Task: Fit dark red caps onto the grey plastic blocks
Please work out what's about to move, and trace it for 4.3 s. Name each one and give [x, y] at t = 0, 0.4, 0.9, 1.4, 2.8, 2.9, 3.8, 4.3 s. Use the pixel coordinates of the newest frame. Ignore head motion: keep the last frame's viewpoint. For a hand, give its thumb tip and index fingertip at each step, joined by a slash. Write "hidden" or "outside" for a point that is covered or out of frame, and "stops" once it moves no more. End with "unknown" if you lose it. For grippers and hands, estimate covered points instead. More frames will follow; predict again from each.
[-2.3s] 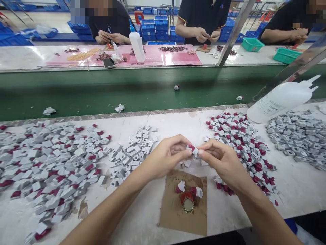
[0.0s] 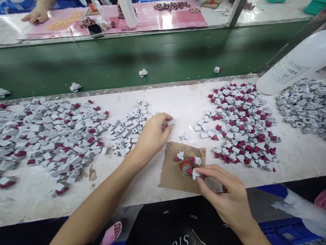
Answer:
grey piece with dark red cap: [194, 173] [200, 168] [216, 130] [205, 127] [153, 69] stops
grey plastic block: [170, 122] [178, 127] [202, 129] [199, 126] [149, 71] stops
grey piece with dark red cap: [218, 69] [218, 69] [218, 69] [218, 69] [200, 161] [199, 162] [199, 171] [194, 172]
grey plastic block: hidden hidden hidden hidden hidden hidden [172, 131] [162, 131]
left hand: [170, 125]/[173, 122] [183, 129]/[182, 126] [207, 133]/[205, 128] [206, 133]/[203, 128] [198, 154]/[194, 148] [178, 138]/[177, 135] [174, 132]/[176, 129] [167, 132]/[166, 135]
right hand: [199, 177]/[194, 173] [203, 168]/[200, 164] [221, 133]/[220, 127] [207, 134]/[205, 127] [203, 163]/[196, 158] [204, 165]/[198, 161] [203, 175]/[198, 173] [200, 177]/[193, 175]

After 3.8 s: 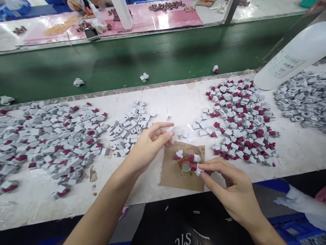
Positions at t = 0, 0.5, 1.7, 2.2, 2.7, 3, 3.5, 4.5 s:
grey piece with dark red cap: [197, 169] [190, 170] [202, 131] [200, 135] [182, 121] [159, 82] [167, 72] [92, 70]
grey plastic block: [170, 130] [160, 132] [185, 130] [190, 134] [177, 120] [156, 83] [164, 72] [89, 72]
grey piece with dark red cap: [215, 69] [215, 69] [215, 69] [215, 69] [215, 69] [166, 72] [191, 81] [195, 167]
left hand: [171, 131]/[174, 128] [165, 132]/[164, 134] [195, 134]/[191, 130] [197, 137]/[196, 134] [183, 123]/[184, 119] [157, 87]/[156, 84] [172, 75]/[170, 70] [140, 134]/[141, 130]
right hand: [201, 173]/[197, 170] [199, 174]/[192, 173] [208, 133]/[208, 130] [203, 137]/[203, 134] [185, 122]/[183, 120] [163, 76]/[161, 69] [189, 80]/[193, 79] [203, 171]/[199, 167]

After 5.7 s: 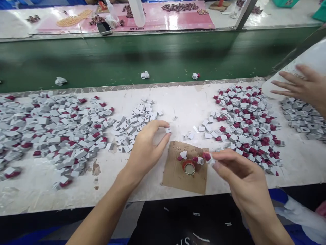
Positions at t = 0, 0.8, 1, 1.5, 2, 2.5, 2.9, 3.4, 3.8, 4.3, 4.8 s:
grey piece with dark red cap: [209, 159] [212, 136] [206, 133] [163, 77] [185, 76] stops
grey plastic block: [168, 130] [204, 134] [199, 131] [159, 78] [182, 75] stops
grey piece with dark red cap: [196, 76] [196, 76] [196, 76] [171, 76] [226, 112] [220, 156] [210, 171] [199, 172] [224, 155] [232, 142] [213, 128]
grey plastic block: hidden hidden hidden hidden hidden [157, 110] [179, 131] [183, 138] [202, 141] [220, 141] [206, 127]
left hand: [169, 133]/[171, 130] [214, 141]/[210, 136] [208, 139]/[205, 136] [162, 84]/[161, 81] [167, 101]/[174, 95] [162, 115]/[164, 115] [183, 132]/[182, 130] [188, 142]/[181, 138] [207, 145]/[201, 138] [225, 146]/[219, 139] [211, 137]/[210, 130]
right hand: [212, 161]/[213, 158] [215, 139]/[216, 136] [207, 137]/[207, 135] [174, 78]/[169, 73] [223, 118]/[224, 112] [219, 157]/[218, 154] [210, 175]/[206, 169] [203, 177]/[199, 179] [226, 157]/[228, 157] [232, 143]/[233, 143] [212, 134]/[212, 135]

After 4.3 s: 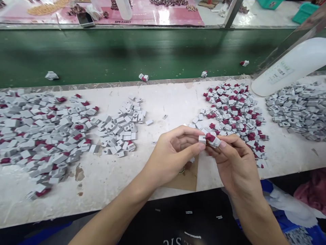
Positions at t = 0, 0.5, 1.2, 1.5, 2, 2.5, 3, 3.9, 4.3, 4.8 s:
grey piece with dark red cap: [212, 140] [196, 127] [177, 65] [21, 55] stops
grey plastic block: [202, 140] [190, 128] [174, 67] [15, 58] stops
grey piece with dark red cap: [204, 74] [204, 74] [192, 61] [200, 74] [193, 166] [195, 173] [188, 175] [187, 173] [205, 139] [200, 130]
grey plastic block: hidden hidden hidden hidden hidden hidden hidden [149, 140] [181, 129] [191, 128]
left hand: [211, 144]/[206, 137] [199, 135]/[198, 128] [175, 72]/[177, 66] [195, 86]/[198, 83] [172, 148]/[177, 143] [149, 132]/[154, 131] [148, 137]/[153, 135] [150, 139]/[149, 141] [187, 133]/[184, 128] [200, 135]/[197, 128]
right hand: [218, 140]/[219, 140] [200, 132]/[200, 133] [192, 64]/[192, 65] [200, 81]/[202, 83] [200, 168]/[199, 167] [201, 175]/[201, 176] [193, 176]/[191, 178] [194, 173]/[191, 176] [208, 140]/[208, 135] [205, 133]/[204, 129]

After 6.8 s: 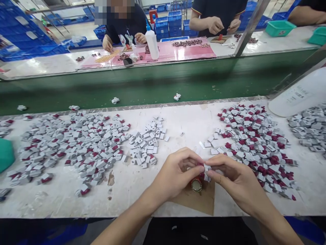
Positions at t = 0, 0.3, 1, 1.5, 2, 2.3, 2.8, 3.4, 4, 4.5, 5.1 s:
grey piece with dark red cap: [206, 168] [209, 184] [202, 188] [203, 187] [216, 175] [219, 165] [219, 164] [225, 152] [234, 149] [231, 151] [222, 153]
grey plastic block: hidden hidden hidden hidden hidden hidden [181, 135] [202, 145] [208, 145] [212, 147] [213, 151]
left hand: [208, 168]/[206, 165] [162, 142]/[169, 140] [173, 141]/[175, 142] [180, 145]/[182, 146] [176, 136]/[177, 137] [178, 141]/[178, 141] [178, 138]/[183, 136] [206, 144]/[202, 137] [210, 141]/[207, 149] [216, 149]/[212, 145] [218, 155]/[216, 151]
right hand: [207, 170]/[204, 166] [215, 186]/[211, 185] [210, 196]/[203, 194] [209, 194]/[203, 194] [219, 176]/[217, 173] [222, 167]/[220, 165] [222, 166]/[220, 163] [226, 153]/[223, 149] [233, 150]/[229, 153] [233, 153]/[233, 150] [222, 155]/[223, 152]

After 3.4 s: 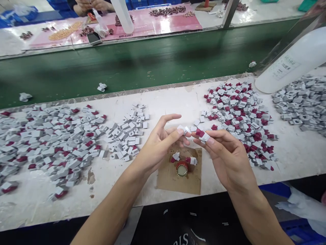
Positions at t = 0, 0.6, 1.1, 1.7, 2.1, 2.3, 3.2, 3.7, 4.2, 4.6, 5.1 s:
grey piece with dark red cap: [203, 135] [213, 130] [209, 133] [200, 137] [200, 135] [197, 107] [128, 91] stops
grey plastic block: [182, 130] [188, 130] [192, 132] [192, 136] [193, 134] [191, 108] [125, 93] stops
grey piece with dark red cap: [252, 65] [252, 65] [252, 65] [252, 65] [252, 65] [252, 65] [198, 84] [198, 180] [206, 174] [208, 170] [207, 169]
left hand: [187, 128]/[184, 121] [192, 124]/[189, 134] [197, 133]/[194, 129] [200, 139]/[198, 135] [199, 138]/[200, 134] [191, 111]/[194, 108] [196, 87]/[196, 85] [194, 176]/[199, 177] [132, 157]/[136, 151] [135, 151]/[136, 144] [136, 151]/[137, 145]
right hand: [208, 137]/[206, 133] [216, 132]/[212, 136] [215, 136]/[216, 132] [205, 138]/[205, 135] [201, 138]/[202, 136] [201, 106]/[196, 103] [193, 96]/[193, 87] [201, 176]/[198, 169] [210, 176]/[209, 170] [211, 175]/[212, 166] [211, 176]/[212, 166]

